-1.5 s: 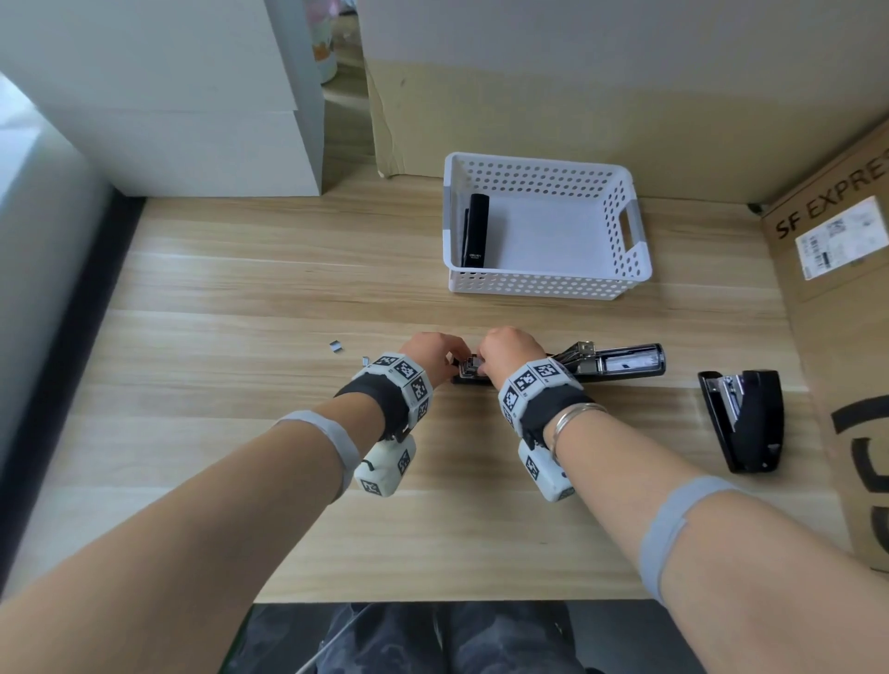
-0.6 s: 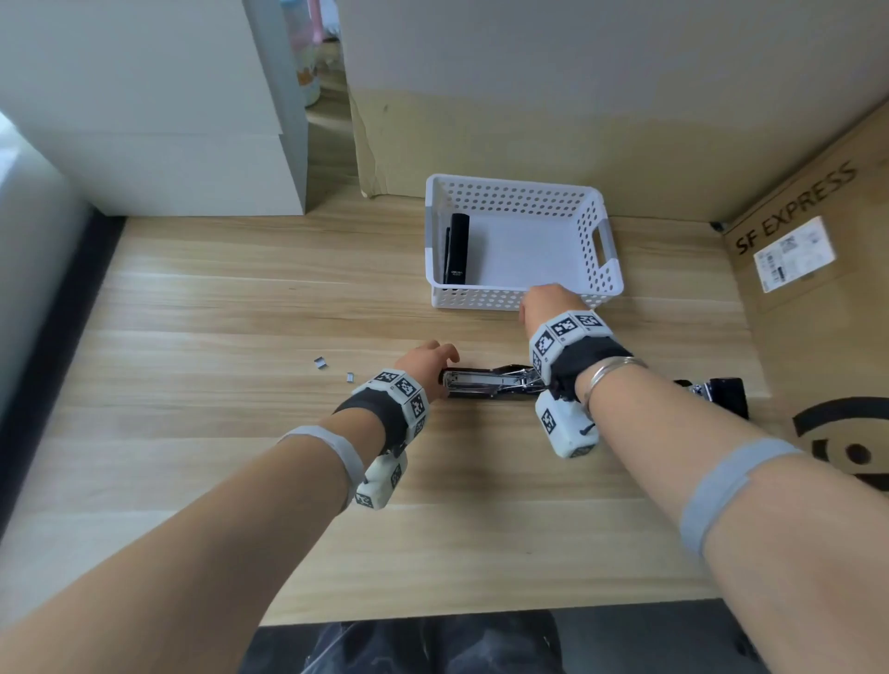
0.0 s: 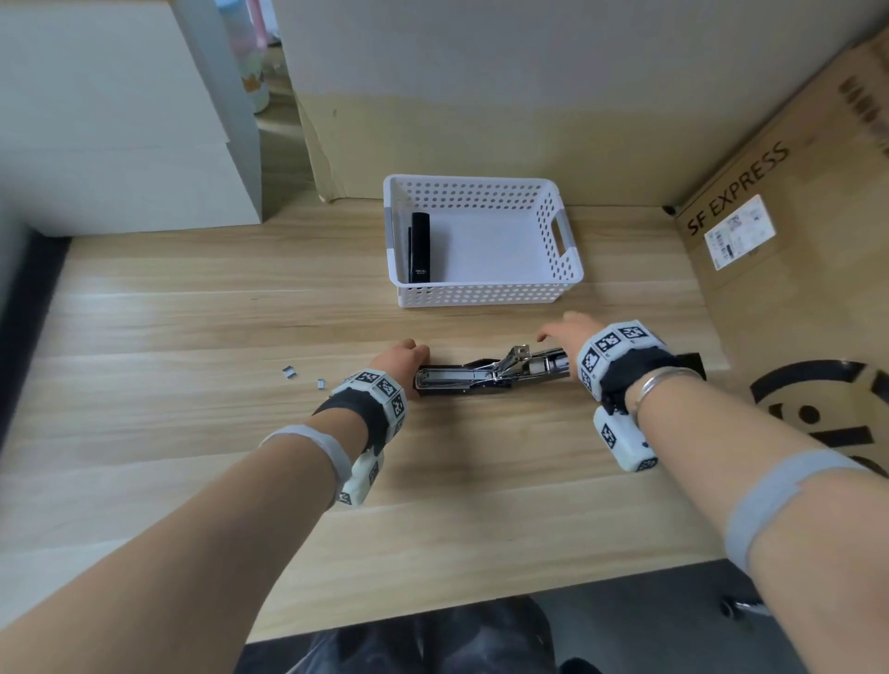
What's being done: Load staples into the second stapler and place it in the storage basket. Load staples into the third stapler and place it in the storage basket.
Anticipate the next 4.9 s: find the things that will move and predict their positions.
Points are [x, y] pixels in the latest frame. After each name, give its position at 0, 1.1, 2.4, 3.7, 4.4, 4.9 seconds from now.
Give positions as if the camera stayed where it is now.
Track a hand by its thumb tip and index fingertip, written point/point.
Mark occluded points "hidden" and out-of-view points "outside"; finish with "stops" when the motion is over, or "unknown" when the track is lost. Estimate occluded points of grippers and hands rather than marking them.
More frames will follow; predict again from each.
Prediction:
dark gray stapler: [507, 372] [455, 368] [481, 223] [471, 241] stops
large glossy black stapler: [690, 367] [690, 367] [690, 367] [690, 367] [670, 369] [502, 351]
left hand: [417, 395]/[422, 361] [419, 389]/[423, 356] [389, 228]/[396, 222] [488, 315]/[496, 319] [517, 344]/[523, 350] [448, 366]/[447, 341]
right hand: [563, 356]/[545, 338] [462, 394]/[445, 354] [468, 255]/[488, 248] [579, 334]/[574, 325] [670, 373]/[675, 361] [504, 348]/[467, 331]

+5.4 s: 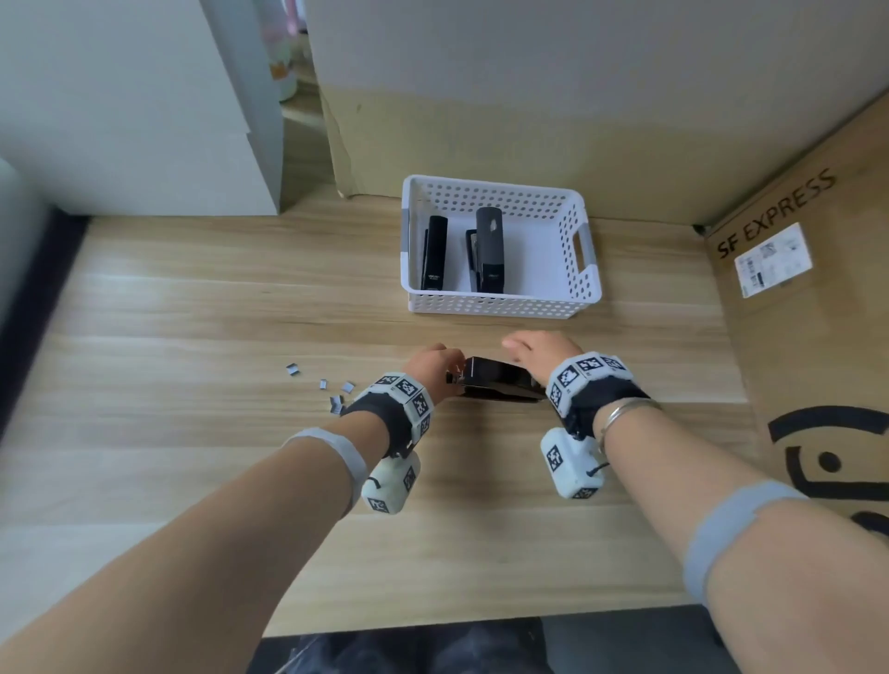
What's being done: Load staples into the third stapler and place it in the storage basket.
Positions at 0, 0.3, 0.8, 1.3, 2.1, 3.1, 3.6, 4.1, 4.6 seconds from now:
large glossy black stapler: [499, 379] [504, 380] [505, 380] [503, 381] [500, 380] [475, 390] stops
left hand: [460, 386]/[460, 367] [465, 384]/[462, 365] [463, 384]/[463, 365] [459, 381]/[461, 365] [427, 379]/[430, 367] [363, 380]/[371, 383] [397, 350]/[407, 352] [415, 357]/[412, 341] [418, 363]/[414, 365]
right hand: [505, 344]/[501, 339] [547, 384]/[541, 375] [543, 384]/[542, 375] [542, 386]/[543, 375] [522, 351]/[511, 349] [457, 362]/[436, 367] [420, 361]/[416, 353] [415, 359]/[418, 359] [415, 366]/[424, 367]

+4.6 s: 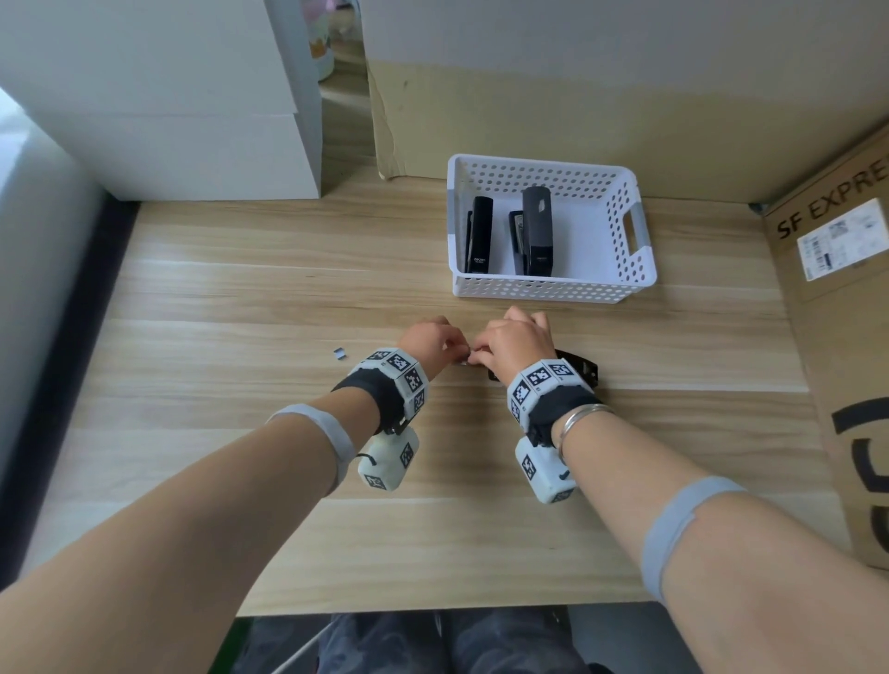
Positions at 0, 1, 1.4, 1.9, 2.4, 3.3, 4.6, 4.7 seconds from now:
left hand: [466, 348]/[461, 350] [453, 351]/[457, 350] [450, 350]/[453, 348] [392, 363]/[394, 358] [442, 347]/[439, 339] [457, 352]/[455, 346] [380, 377]/[386, 381] [381, 379]/[385, 382]
right hand: [464, 351]/[472, 353] [471, 358]/[484, 357] [476, 356]/[485, 352] [504, 350]/[493, 341] [468, 337]/[465, 341] [484, 357]/[479, 353] [489, 351]/[483, 354] [490, 353]/[484, 356]

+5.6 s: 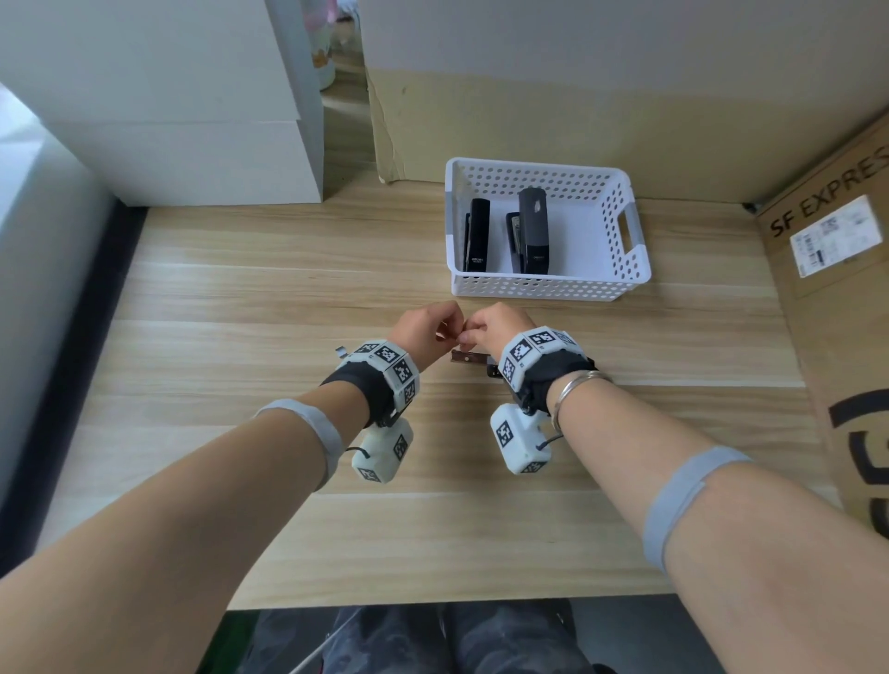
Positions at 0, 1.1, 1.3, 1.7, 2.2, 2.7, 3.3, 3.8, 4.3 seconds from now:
left hand: [456, 339]/[453, 335] [450, 353]/[451, 345] [449, 353]/[451, 346] [409, 362]/[418, 354] [393, 382]/[394, 377] [391, 387]/[398, 382] [411, 361]/[427, 356] [454, 353]/[449, 340] [449, 356]/[450, 344]
right hand: [460, 335]/[461, 341] [467, 349]/[476, 345] [473, 350]/[481, 344] [495, 340]/[489, 339] [480, 346]/[476, 350] [481, 342]/[469, 352] [465, 348]/[459, 353] [453, 339]/[454, 333] [467, 344]/[470, 348]

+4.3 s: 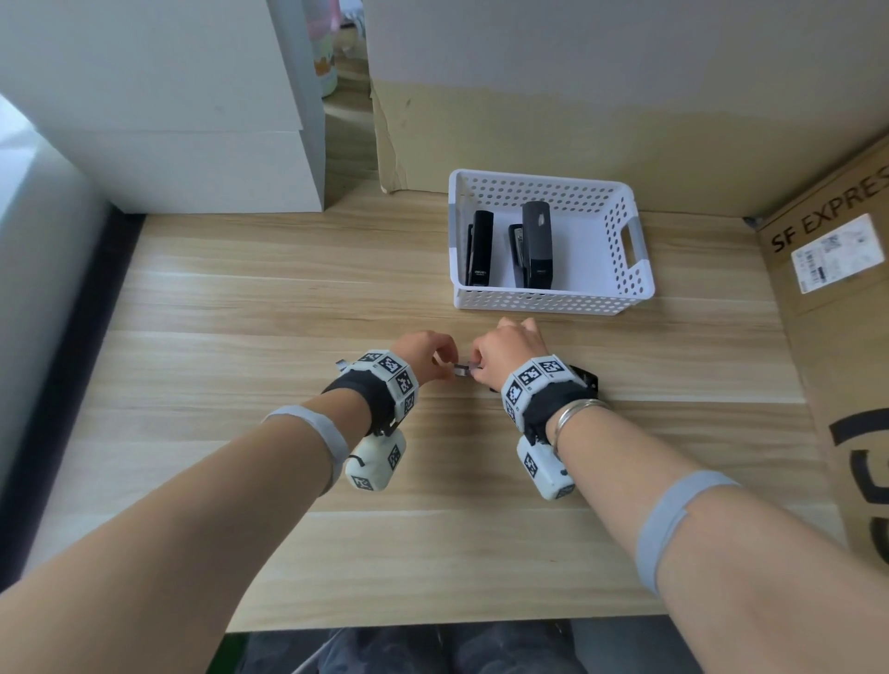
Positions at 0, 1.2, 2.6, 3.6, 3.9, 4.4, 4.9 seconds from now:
left hand: [452, 370]/[453, 358] [340, 351]/[361, 344] [449, 356]/[457, 340] [393, 369]/[400, 358] [369, 378]/[375, 374] [441, 356]/[443, 348] [450, 362]/[453, 348]
right hand: [470, 359]/[473, 363] [470, 357]/[469, 355] [462, 353]/[464, 351] [481, 362]/[479, 362] [483, 363]/[477, 364] [456, 347]/[448, 341] [454, 363]/[453, 355]

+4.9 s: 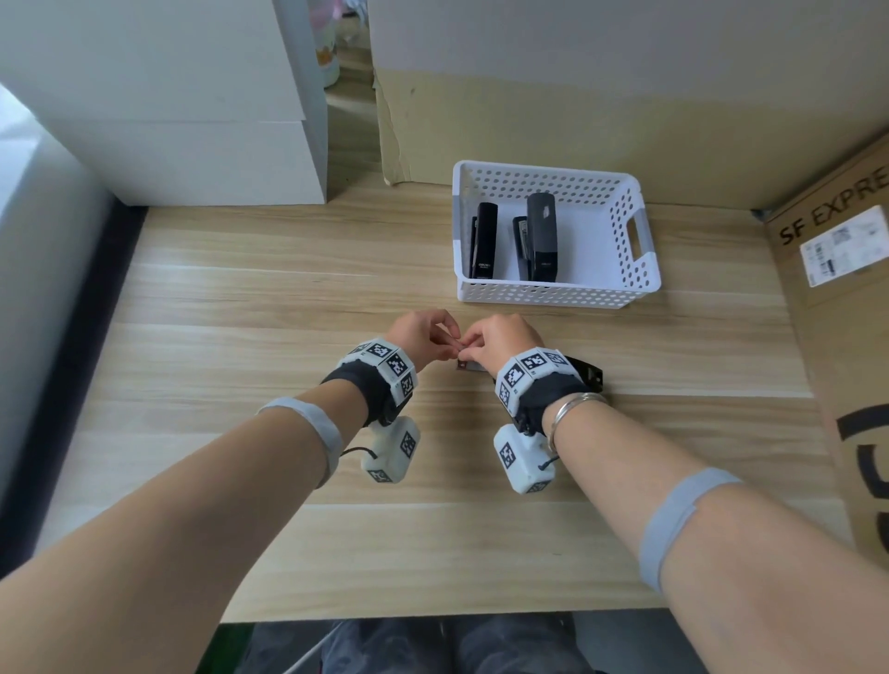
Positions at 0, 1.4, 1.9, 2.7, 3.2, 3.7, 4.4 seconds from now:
large glossy black stapler: [550, 374] [551, 373] [546, 372] [546, 372] [546, 370] [570, 300] [596, 224]
left hand: [454, 355]/[457, 341] [441, 356]/[443, 367] [452, 355]/[453, 369] [501, 363]/[503, 379] [503, 361]/[506, 376] [522, 238]/[521, 245] [456, 203]/[462, 189]
right hand: [458, 356]/[456, 348] [466, 355]/[468, 356] [585, 387]/[591, 391] [587, 385]/[577, 380] [577, 386]/[578, 379] [579, 310]/[585, 293] [585, 222]/[612, 229]

